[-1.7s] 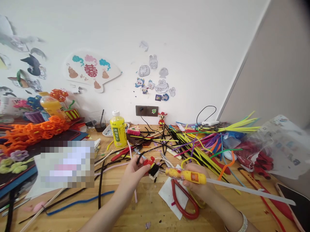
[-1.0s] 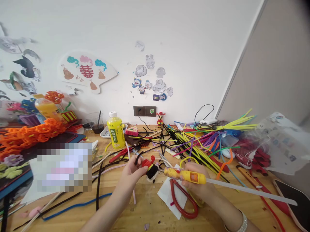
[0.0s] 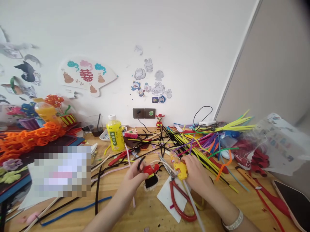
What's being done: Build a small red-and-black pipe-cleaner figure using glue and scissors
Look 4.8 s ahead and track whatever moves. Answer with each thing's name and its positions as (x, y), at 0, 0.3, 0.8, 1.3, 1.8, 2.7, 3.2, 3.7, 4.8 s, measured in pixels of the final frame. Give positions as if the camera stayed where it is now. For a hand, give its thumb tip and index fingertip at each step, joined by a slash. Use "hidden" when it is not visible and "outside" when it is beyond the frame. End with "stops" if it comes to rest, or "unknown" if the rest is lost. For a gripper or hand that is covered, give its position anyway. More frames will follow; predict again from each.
red-and-black pipe-cleaner figure: (151, 177) (159, 194) (164, 200) (157, 182) (159, 184) (162, 186) (163, 185) (160, 182) (163, 187)
short black pipe-cleaner piece: (140, 162) (154, 174) (162, 183) (166, 189) (165, 193) (169, 191) (169, 191) hidden hidden
left hand: (148, 174)/(142, 170) (159, 193)/(159, 182) (163, 201)/(166, 190) (160, 178)/(161, 176) (160, 184)/(163, 176) (165, 202)/(166, 177) (166, 202)/(165, 176) (165, 195)/(161, 173) (160, 197)/(166, 184)
right hand: (184, 168)/(181, 164) (179, 172)/(172, 164) (169, 177)/(170, 182) (175, 185)/(175, 190) (175, 189)/(173, 193) (176, 187)/(175, 190) (178, 188)/(174, 190) (175, 198)/(170, 185) (173, 189)/(172, 181)

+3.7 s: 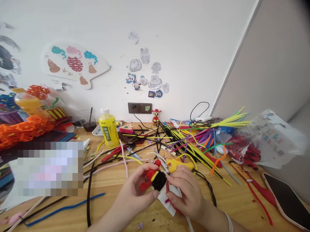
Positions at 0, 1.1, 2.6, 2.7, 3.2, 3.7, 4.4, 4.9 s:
red-and-black pipe-cleaner figure: (155, 178) (158, 183) (159, 183) (159, 183) (158, 178) (157, 180) (157, 181) (159, 182)
left hand: (160, 191)/(156, 170) (155, 194)/(161, 180) (159, 195)/(162, 177) (161, 194)/(161, 176) (162, 190)/(158, 171) (161, 192)/(159, 173) (160, 193)/(160, 173) (159, 194)/(162, 176)
right hand: (170, 194)/(165, 181) (168, 185)/(167, 177) (170, 187)/(169, 181) (170, 187)/(169, 181) (170, 174)/(167, 177) (167, 176)/(165, 177) (168, 179)/(168, 184) (167, 178)/(168, 184)

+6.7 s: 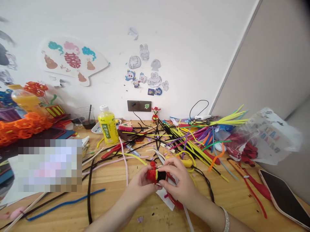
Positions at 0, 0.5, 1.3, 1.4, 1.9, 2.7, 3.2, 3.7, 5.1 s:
red-and-black pipe-cleaner figure: (156, 175) (157, 180) (159, 183) (159, 182) (157, 180) (157, 182) (157, 182) (158, 183) (156, 180)
left hand: (163, 186)/(157, 171) (158, 171)/(159, 175) (161, 174)/(160, 184) (161, 173)/(161, 183) (161, 172)/(159, 182) (160, 172)/(159, 182) (160, 172)/(157, 185) (161, 173)/(160, 184) (158, 172)/(157, 179)
right hand: (161, 182)/(157, 173) (161, 186)/(157, 177) (164, 170)/(166, 175) (166, 169)/(165, 172) (160, 186)/(158, 168) (165, 173)/(165, 179) (159, 185)/(159, 182) (169, 173)/(166, 177) (178, 166)/(172, 169)

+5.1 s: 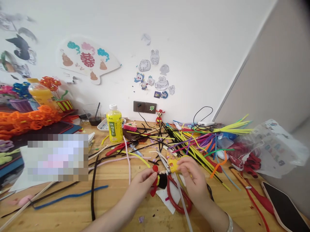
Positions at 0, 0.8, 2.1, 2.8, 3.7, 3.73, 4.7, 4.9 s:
left hand: (162, 173)/(159, 180) (163, 172)/(164, 180) (163, 171)/(163, 176) (162, 171)/(163, 174) (164, 173)/(163, 175) (164, 174)/(164, 175) (163, 174)/(161, 178) (163, 174)/(161, 178)
right hand: (182, 169)/(176, 172) (162, 191)/(161, 174) (168, 182)/(166, 172) (167, 183)/(165, 171) (162, 187)/(161, 173) stops

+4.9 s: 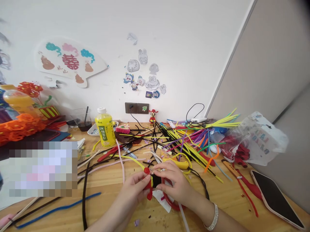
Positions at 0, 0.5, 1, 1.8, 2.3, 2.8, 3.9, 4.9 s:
red-and-black pipe-cleaner figure: (153, 181) (151, 182) (153, 182) (156, 182) (158, 184) (158, 183) (153, 184) (153, 183)
left hand: (156, 175)/(154, 179) (156, 176)/(153, 180) (158, 175)/(156, 180) (158, 178)/(158, 176) (160, 182)/(161, 180) (158, 182)/(159, 181) stops
right hand: (156, 188)/(153, 174) (157, 183)/(155, 180) (163, 177)/(158, 179) (159, 185)/(155, 174) (160, 185)/(154, 179) (159, 184)/(155, 179) (160, 179)/(149, 174) (159, 179)/(150, 168)

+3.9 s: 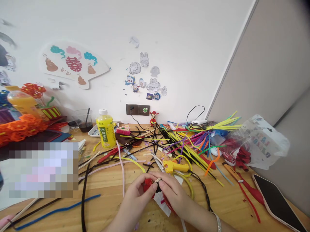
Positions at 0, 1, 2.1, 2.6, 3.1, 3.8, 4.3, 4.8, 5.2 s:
left hand: (159, 182)/(158, 182) (158, 183)/(157, 183) (160, 180)/(157, 180) (158, 181)/(155, 180) (159, 180)/(152, 170) (160, 182)/(154, 165) (159, 180)/(157, 172) (159, 185)/(157, 170) (156, 190)/(158, 170)
right hand: (159, 181)/(149, 176) (159, 182)/(150, 170) (158, 183)/(150, 173) (158, 182)/(150, 171) (156, 190)/(155, 164) (156, 190)/(152, 174) (159, 188)/(153, 173) (159, 189)/(155, 172) (156, 190)/(156, 179)

